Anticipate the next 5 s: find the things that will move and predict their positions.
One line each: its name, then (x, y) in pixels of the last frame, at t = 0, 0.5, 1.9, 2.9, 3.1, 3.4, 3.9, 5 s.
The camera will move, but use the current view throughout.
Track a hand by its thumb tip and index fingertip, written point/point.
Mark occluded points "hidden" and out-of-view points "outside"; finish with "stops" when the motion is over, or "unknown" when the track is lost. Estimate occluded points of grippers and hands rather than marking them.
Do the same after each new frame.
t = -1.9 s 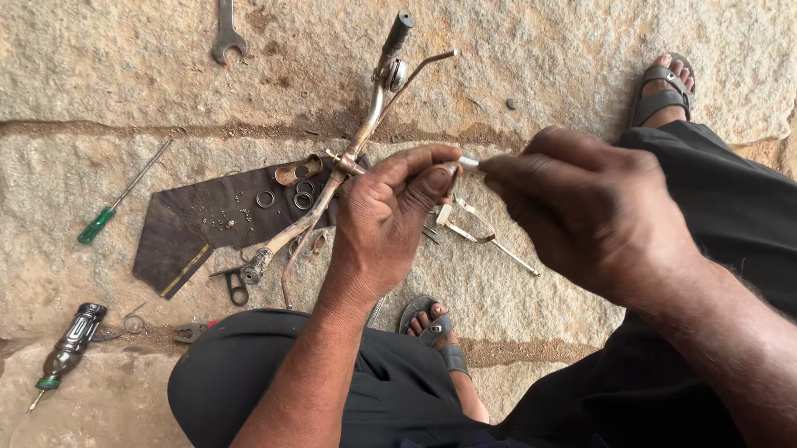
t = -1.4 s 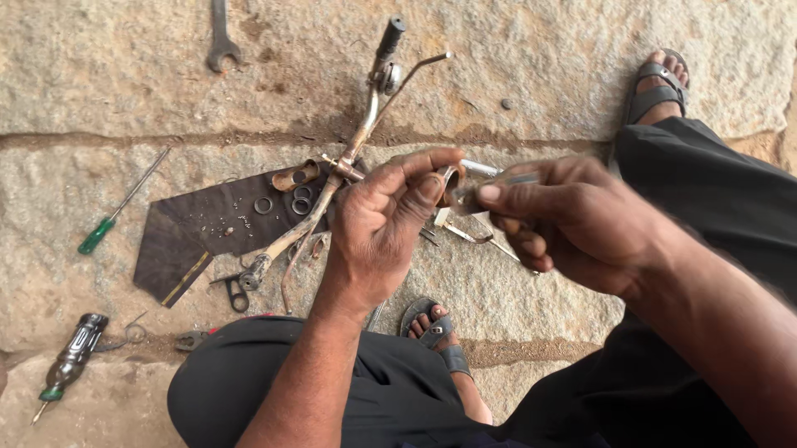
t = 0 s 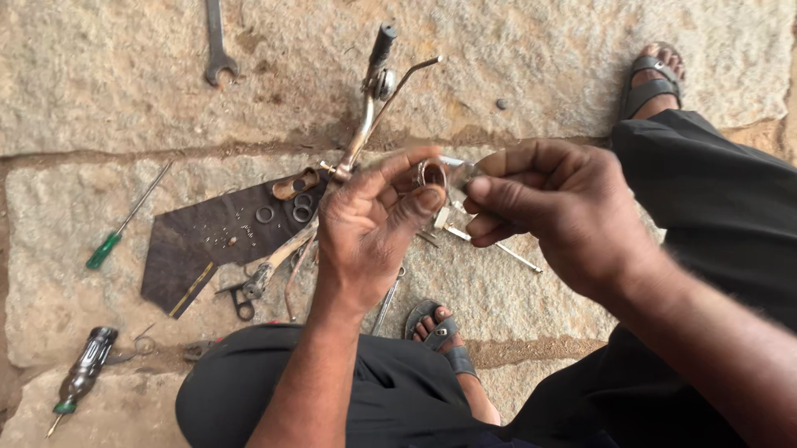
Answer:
small metal ring cup: (432, 175) (441, 180) (434, 208) (432, 227) (438, 246) (448, 273) (464, 319) (464, 319)
flat metal strip with slotted hole: (463, 178) (463, 186) (455, 203) (445, 227) (511, 134) (479, 156) (490, 137) (518, 114)
U-shaped bicycle brake stirrup with rod: (496, 243) (496, 243) (496, 243) (496, 243) (496, 243) (496, 243) hidden (473, 137)
left hand: (438, 200)/(434, 158) (436, 198)/(448, 168) (407, 172)/(446, 206) (427, 174)/(443, 233) (425, 200)/(421, 200) (413, 252)/(419, 250) (456, 219)/(464, 203) (437, 173)/(427, 169)
right hand: (492, 181)/(484, 173) (481, 197)/(480, 187) (469, 214)/(471, 206) (440, 232)/(443, 209) (509, 124)/(521, 122) (496, 177)/(503, 154) (500, 191)/(483, 157) (533, 128)/(535, 128)

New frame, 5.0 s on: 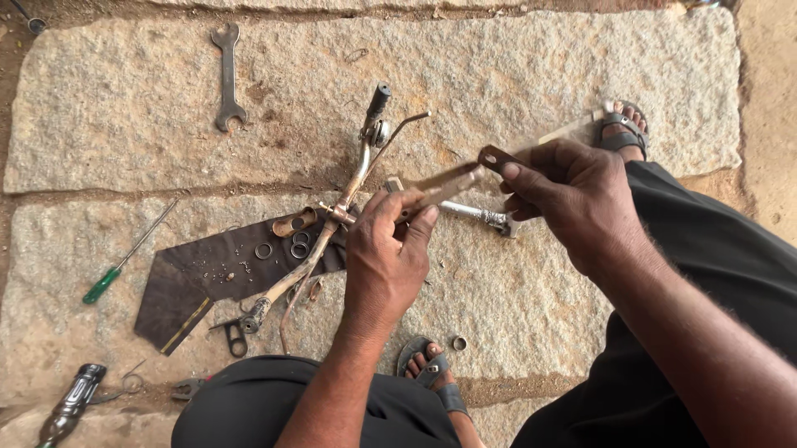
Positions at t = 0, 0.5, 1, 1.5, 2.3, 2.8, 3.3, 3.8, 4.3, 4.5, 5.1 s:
flat metal strip with slotted hole: (497, 159) (466, 211) (527, 139) (462, 218) (454, 239) (453, 236) (455, 230) (430, 229) (454, 219) (462, 215) (484, 186)
U-shaped bicycle brake stirrup with rod: (461, 177) (432, 206) (434, 165) (423, 174) (437, 224) (421, 217) (431, 221) (406, 217) (416, 215) (415, 201) (426, 208)
left hand: (429, 207)/(419, 204) (430, 216)/(369, 129) (446, 236)/(402, 156) (461, 253)/(414, 153) (466, 243)/(430, 202) (469, 245)/(409, 166) (466, 251)/(431, 205) (445, 234)/(402, 197) (445, 231)/(405, 189) (443, 222)/(401, 196) (434, 215)/(423, 223)
right hand: (509, 171)/(511, 171) (483, 213)/(491, 220) (540, 150)/(542, 135) (471, 228)/(456, 219) (460, 245)/(447, 237) (461, 242)/(455, 249) (463, 237)/(465, 242) (448, 245)/(441, 212) (454, 239)/(442, 214) (469, 229)/(462, 204) (480, 186)/(480, 190)

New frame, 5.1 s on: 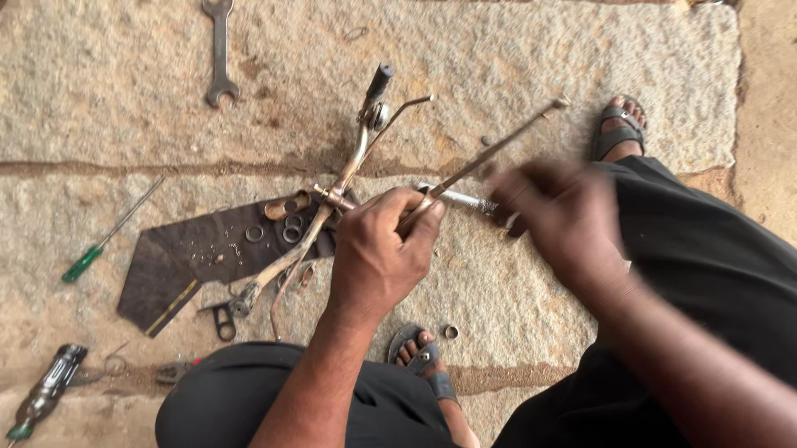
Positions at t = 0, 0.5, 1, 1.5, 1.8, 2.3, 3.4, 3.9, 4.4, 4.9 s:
flat metal strip with slotted hole: (492, 174) (494, 167) (493, 184) (491, 198) (432, 275) (446, 256) (453, 271) (444, 274) (442, 268) (440, 262)
U-shaped bicycle brake stirrup with rod: (432, 195) (450, 194) (454, 212) (456, 161) (401, 195) (375, 214) (404, 229) (400, 229) (408, 236) (413, 241)
left hand: (438, 203)/(425, 212) (425, 192)/(439, 211) (435, 208)/(437, 219) (268, 152)/(214, 134) (325, 166)/(349, 113) (300, 149)/(358, 130) (352, 164)/(378, 150) (347, 163)/(375, 147) (341, 163)/(412, 162) (338, 160)/(429, 177)
right hand: (489, 174)/(488, 179) (495, 180)/(492, 176) (524, 162)/(529, 160) (504, 210)/(513, 210) (447, 278)/(452, 285) (457, 272)/(456, 253) (456, 268)/(459, 262) (450, 266)/(454, 267) (449, 271)/(456, 283) (441, 280)/(451, 303)

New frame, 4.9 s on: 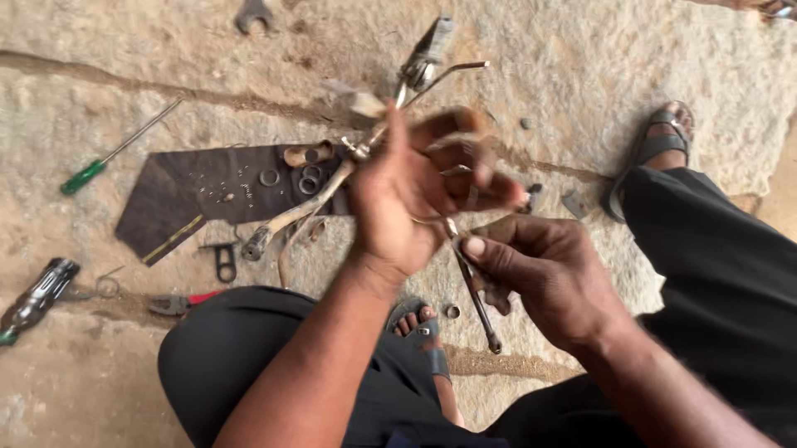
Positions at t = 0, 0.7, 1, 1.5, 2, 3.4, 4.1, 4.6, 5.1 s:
flat metal strip with slotted hole: (464, 241) (465, 259) (466, 256) (463, 242) (460, 229) (459, 221) (461, 234) stops
left hand: (382, 115)/(477, 148) (397, 120)/(445, 126) (408, 129)/(435, 143) (447, 135)/(411, 157) (463, 159)/(413, 151) (457, 166)/(434, 183) (468, 166)/(430, 186) (465, 162)/(434, 181) (461, 161)/(432, 181)
right hand: (466, 259)/(470, 284) (467, 248)/(470, 254) (465, 248)/(475, 248) (466, 253)/(473, 249) (472, 244)/(476, 250) (470, 238)/(472, 243) (480, 238)/(477, 251) (468, 236)/(474, 243) (469, 236)/(472, 240)

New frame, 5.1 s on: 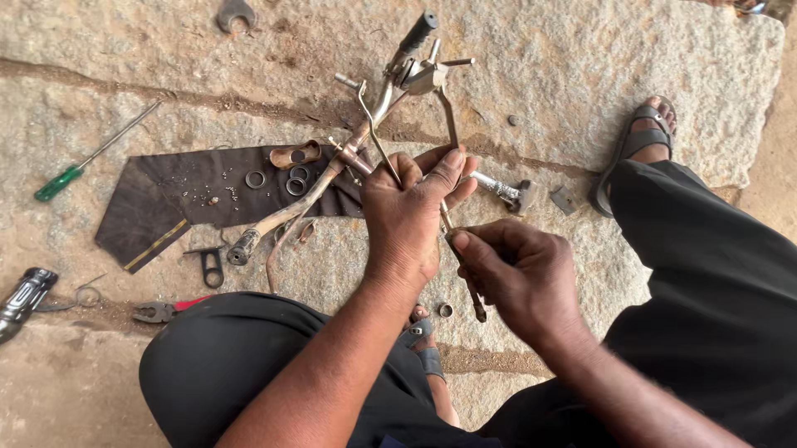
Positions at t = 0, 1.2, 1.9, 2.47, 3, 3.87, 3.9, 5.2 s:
flat metal strip with slotted hole: (453, 235) (458, 228) (429, 247) (427, 253) (425, 242) hidden hidden (425, 240)
U-shaped bicycle brake stirrup with rod: (441, 199) (419, 166) (393, 176) (398, 183) (389, 180) (375, 182) (374, 182) (374, 175)
left hand: (453, 154)/(424, 174) (428, 135)/(420, 144) (387, 123)/(381, 95) (388, 133)/(389, 111) (391, 137)/(384, 117) (355, 118)/(354, 100) (355, 114)/(356, 94) (356, 92)/(362, 93)
right hand: (462, 232)/(464, 236) (467, 244)/(469, 261) (441, 259)/(452, 268) (436, 265)/(445, 269) (437, 260)/(445, 262) (440, 259)/(447, 259) (440, 260)/(448, 262) (437, 254)/(445, 255)

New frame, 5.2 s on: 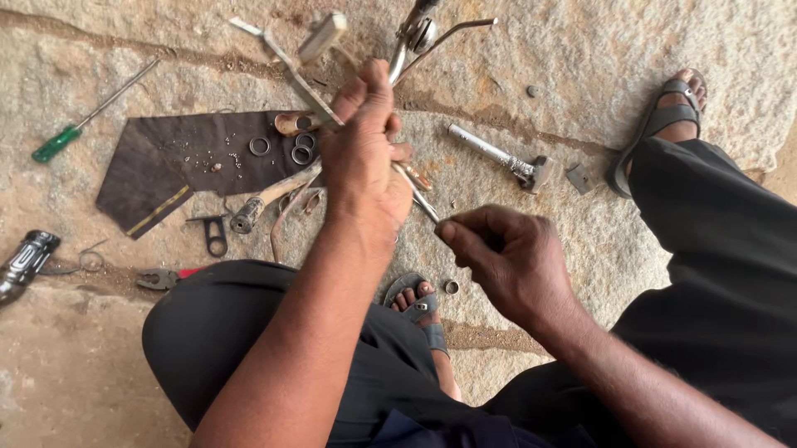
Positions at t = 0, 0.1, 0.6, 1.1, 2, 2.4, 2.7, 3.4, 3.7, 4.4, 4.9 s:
flat metal strip with slotted hole: (441, 228) (453, 248) hidden hidden (456, 248) (445, 217) (447, 217) hidden hidden (564, 169) (545, 164)
U-shaped bicycle brake stirrup with rod: (391, 159) (381, 162) (388, 150) (389, 155) (399, 156) (410, 146) (411, 146) (408, 156) (413, 156) (483, 176) (509, 195)
left hand: (375, 71)/(382, 73) (373, 67)/(379, 67) (365, 70)/(389, 78) (346, 71)/(372, 85) (370, 77)/(402, 94) (371, 76)/(410, 96) (369, 78)/(414, 98) (386, 75)/(420, 74) (389, 76)/(393, 94) (504, 171)/(508, 155) (524, 198)/(517, 191)
right hand: (452, 242)/(460, 244) (454, 242)/(462, 243) (452, 245)/(455, 249) (451, 249)/(456, 252) (455, 238)/(459, 240) (454, 233)/(456, 245) (460, 233)/(464, 252) (451, 237)/(459, 239) (471, 254)/(468, 253) (578, 177)/(570, 161) (553, 173)/(535, 163)

